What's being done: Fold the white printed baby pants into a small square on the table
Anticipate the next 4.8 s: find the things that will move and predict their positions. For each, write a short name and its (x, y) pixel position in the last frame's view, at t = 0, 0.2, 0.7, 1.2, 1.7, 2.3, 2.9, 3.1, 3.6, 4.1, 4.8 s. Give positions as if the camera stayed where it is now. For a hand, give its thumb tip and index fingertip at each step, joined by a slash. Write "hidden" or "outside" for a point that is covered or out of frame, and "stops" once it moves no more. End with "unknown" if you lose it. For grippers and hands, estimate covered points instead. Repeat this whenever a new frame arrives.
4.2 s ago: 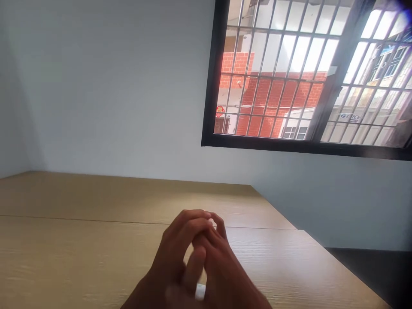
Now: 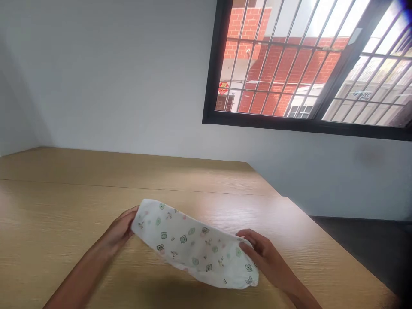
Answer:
white printed baby pants: (193, 246) (195, 244) (195, 239) (192, 237) (189, 221) (192, 222) (198, 223) (212, 228) (189, 227) (181, 227) (187, 227)
left hand: (144, 214)/(143, 218) (152, 211)/(149, 214) (146, 232)/(154, 223) (193, 250)/(211, 230) (178, 215)/(176, 202) (161, 216)/(160, 205) (158, 218)/(161, 211) (168, 225)/(172, 220) (168, 207)/(174, 212) (166, 224)/(168, 214) (193, 236)/(196, 216)
right hand: (241, 242)/(237, 245) (234, 228)/(234, 235) (234, 230)/(231, 227) (187, 229)/(189, 214) (201, 214)/(204, 203) (222, 216)/(225, 211) (234, 208)/(235, 205) (248, 200)/(244, 200) (200, 206)/(200, 207) (191, 231)/(189, 224) (180, 220)/(181, 208)

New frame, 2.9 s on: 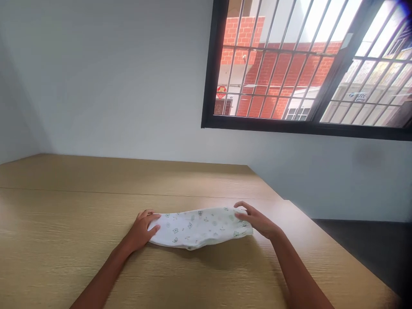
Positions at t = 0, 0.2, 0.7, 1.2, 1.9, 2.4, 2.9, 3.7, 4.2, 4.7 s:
white printed baby pants: (198, 228) (213, 234) (188, 233) (181, 233) (187, 233) (189, 235) (180, 242) (181, 227) (183, 232) (189, 238)
left hand: (158, 224)/(161, 216) (168, 231)/(172, 226) (168, 213)/(174, 217) (166, 230)/(168, 220) (194, 242)/(196, 221) (180, 228)/(182, 212) (182, 249)/(191, 232) (173, 231)/(176, 233) (174, 224)/(173, 219) (188, 239)/(191, 222)
right hand: (235, 213)/(236, 209) (249, 204)/(245, 204) (200, 211)/(200, 212) (191, 237)/(189, 230) (180, 225)/(181, 213) (197, 235)/(200, 218) (191, 276)/(192, 264) (196, 239)/(195, 233) (200, 226)/(204, 231) (201, 224)/(196, 221)

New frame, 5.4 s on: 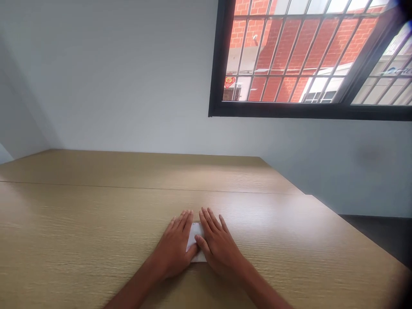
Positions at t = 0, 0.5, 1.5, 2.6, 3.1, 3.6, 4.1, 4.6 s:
white printed baby pants: (196, 242) (202, 240) (202, 240) (207, 256) outside hidden (209, 241) (198, 240)
left hand: (196, 239)/(192, 214) (180, 219)/(185, 211) (181, 228)/(171, 238) (194, 248)/(197, 236) unknown
right hand: (198, 234)/(199, 212) (220, 217)/(217, 207) (227, 223)/(235, 228) (208, 239)/(211, 238) unknown

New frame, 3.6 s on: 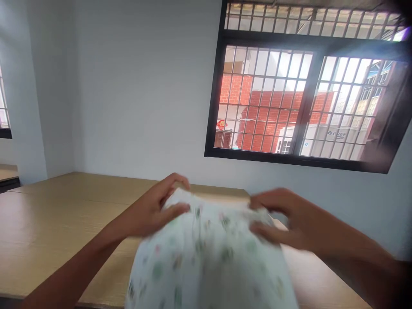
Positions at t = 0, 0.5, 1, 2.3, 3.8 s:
white printed baby pants: (209, 257) (201, 241) (195, 240) (199, 248) (194, 248)
left hand: (185, 206)/(186, 196) (197, 264)/(196, 245) outside/(263, 296) (170, 227)/(168, 227) (176, 239)/(171, 228)
right hand: (240, 209)/(249, 211) (210, 231)/(206, 224) (205, 225)/(205, 216) (236, 240)/(234, 246) (211, 247)/(219, 237)

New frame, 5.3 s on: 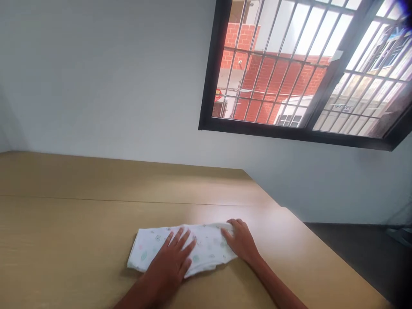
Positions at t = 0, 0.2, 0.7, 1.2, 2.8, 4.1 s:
white printed baby pants: (187, 249) (189, 247) (213, 246) (197, 237) (188, 248) (199, 251)
left hand: (186, 254)/(194, 235) (187, 257)/(197, 236) (184, 249)/(189, 255) (164, 216)/(171, 216) (200, 278)/(195, 274) (186, 246)/(187, 230)
right hand: (224, 227)/(226, 224) (226, 228)/(228, 229) (252, 222)/(244, 219) (218, 205)/(210, 200) (199, 274)/(207, 266) (211, 235)/(213, 230)

